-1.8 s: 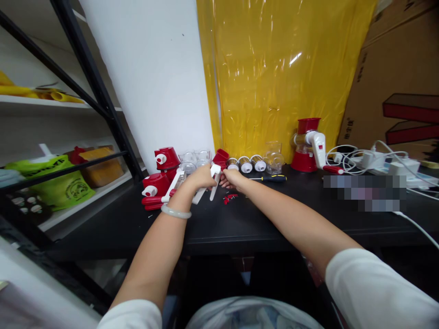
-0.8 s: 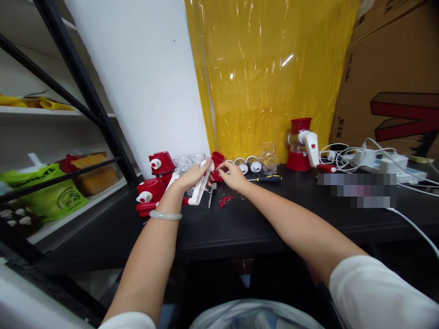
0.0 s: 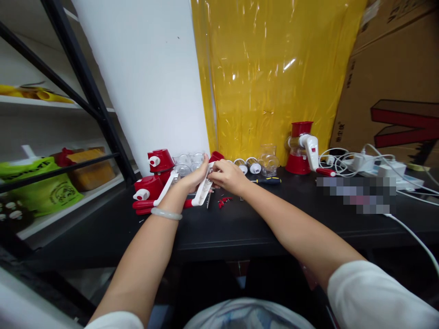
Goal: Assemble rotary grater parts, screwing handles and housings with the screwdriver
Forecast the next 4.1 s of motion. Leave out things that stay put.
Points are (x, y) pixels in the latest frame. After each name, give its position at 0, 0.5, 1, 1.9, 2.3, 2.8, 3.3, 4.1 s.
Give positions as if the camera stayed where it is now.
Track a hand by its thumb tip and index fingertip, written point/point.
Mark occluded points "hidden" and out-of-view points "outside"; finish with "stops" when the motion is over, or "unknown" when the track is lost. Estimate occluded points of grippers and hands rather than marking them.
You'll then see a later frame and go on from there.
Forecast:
white crank handle with red grip: (204, 187) (218, 174) (217, 173) (218, 173) (219, 173) (223, 175) (225, 183) (227, 183)
left hand: (214, 160)/(223, 174) (223, 181)/(225, 178) (218, 178)/(221, 176) (219, 176)/(220, 177) (220, 177)/(220, 178) (220, 179)/(223, 178) (221, 188)/(224, 189) (221, 183)/(228, 175)
right hand: (211, 178)/(210, 180) (225, 170)/(224, 170) (224, 171)/(223, 171) (224, 172)/(223, 171) (228, 171)/(225, 165) (227, 173)/(228, 164) (230, 183)/(228, 177) (233, 186)/(228, 179)

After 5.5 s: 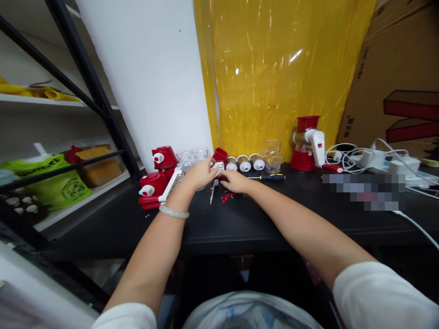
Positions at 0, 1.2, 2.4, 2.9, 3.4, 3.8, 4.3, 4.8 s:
white crank handle with red grip: (215, 172) (209, 188) (207, 197) (210, 200) stops
white handle cover strip: (213, 194) (207, 197) (215, 199) (218, 195) (218, 197) (216, 187) stops
left hand: (216, 169)/(214, 163) (217, 184)/(213, 177) (213, 197)/(213, 185) (217, 193)/(214, 189) (220, 199)/(214, 196) (216, 196)/(213, 194) (216, 195)/(212, 193) (212, 199)/(211, 191)
right hand: (222, 182)/(217, 179) (223, 190)/(216, 189) (220, 187)/(219, 184) stops

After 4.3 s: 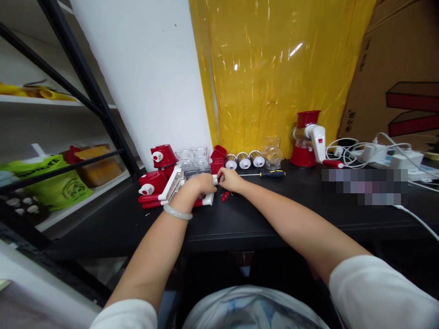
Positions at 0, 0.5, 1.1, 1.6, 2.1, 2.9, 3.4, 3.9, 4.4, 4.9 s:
white handle cover strip: (215, 185) (214, 183) (214, 183) (214, 189) (214, 191) stops
clear plastic grater housing: (272, 153) (272, 153) (272, 153) (272, 153) (272, 153) (272, 153) (272, 154) (280, 142) (236, 153) (227, 156)
left hand: (215, 193)/(212, 191) (212, 197)/(211, 189) (213, 194)/(210, 180) (215, 190)/(210, 177) (217, 190)/(210, 175) (219, 179)/(210, 174) (219, 164)/(213, 162) (220, 164)/(216, 162) (234, 175)/(229, 146) (222, 164)/(218, 149)
right hand: (222, 184)/(218, 179) (222, 184)/(218, 178) (222, 185)/(218, 179) (222, 184)/(218, 178) (222, 184)/(217, 179) (226, 176)/(222, 171) (266, 150)/(285, 145) (270, 147)/(287, 137) (240, 162)/(231, 149) (245, 154)/(249, 134)

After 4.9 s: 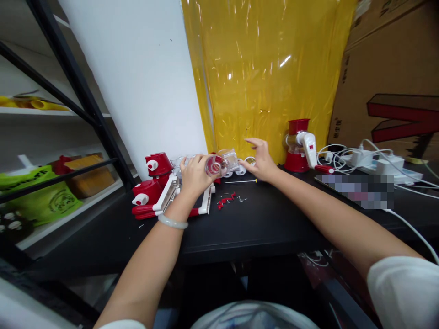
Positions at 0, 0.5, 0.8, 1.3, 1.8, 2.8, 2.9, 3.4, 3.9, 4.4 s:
black and yellow screwdriver: (254, 181) (258, 180) (259, 180) (268, 163) (278, 154) (277, 156) (276, 157) (273, 158) stops
left hand: (218, 172)/(214, 157) (223, 175)/(211, 159) (221, 175)/(209, 161) (219, 177)/(206, 161) (220, 181)/(212, 163) (220, 181)/(213, 162) (220, 181)/(213, 162) (218, 177)/(213, 160) stops
right hand: (240, 162)/(243, 143) (257, 177)/(265, 179) (261, 185)/(265, 180) (272, 159)/(277, 164) (286, 143)/(294, 151) (284, 147)/(292, 152) (283, 147)/(292, 152) (279, 148)/(287, 152) (279, 148)/(287, 152) (284, 145)/(287, 151)

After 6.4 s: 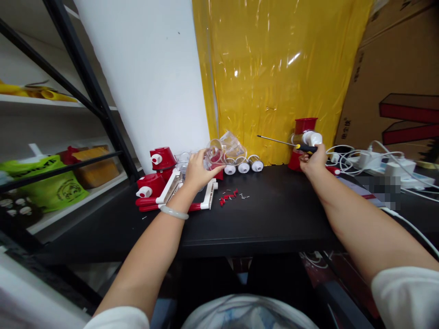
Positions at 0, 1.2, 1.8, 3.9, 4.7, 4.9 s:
clear plastic grater housing: (224, 152) (236, 171) (236, 171) (241, 172) stops
black and yellow screwdriver: (296, 146) (282, 153) (279, 156) (285, 159) stops
left hand: (223, 168)/(209, 151) (231, 180)/(224, 164) (231, 179)/(225, 164) (237, 182)/(229, 170) stops
right hand: (311, 138)/(312, 147) (297, 144)/(301, 149) (295, 148)/(295, 153) (298, 151)/(299, 154) (300, 146)/(299, 153) (297, 145)/(298, 152)

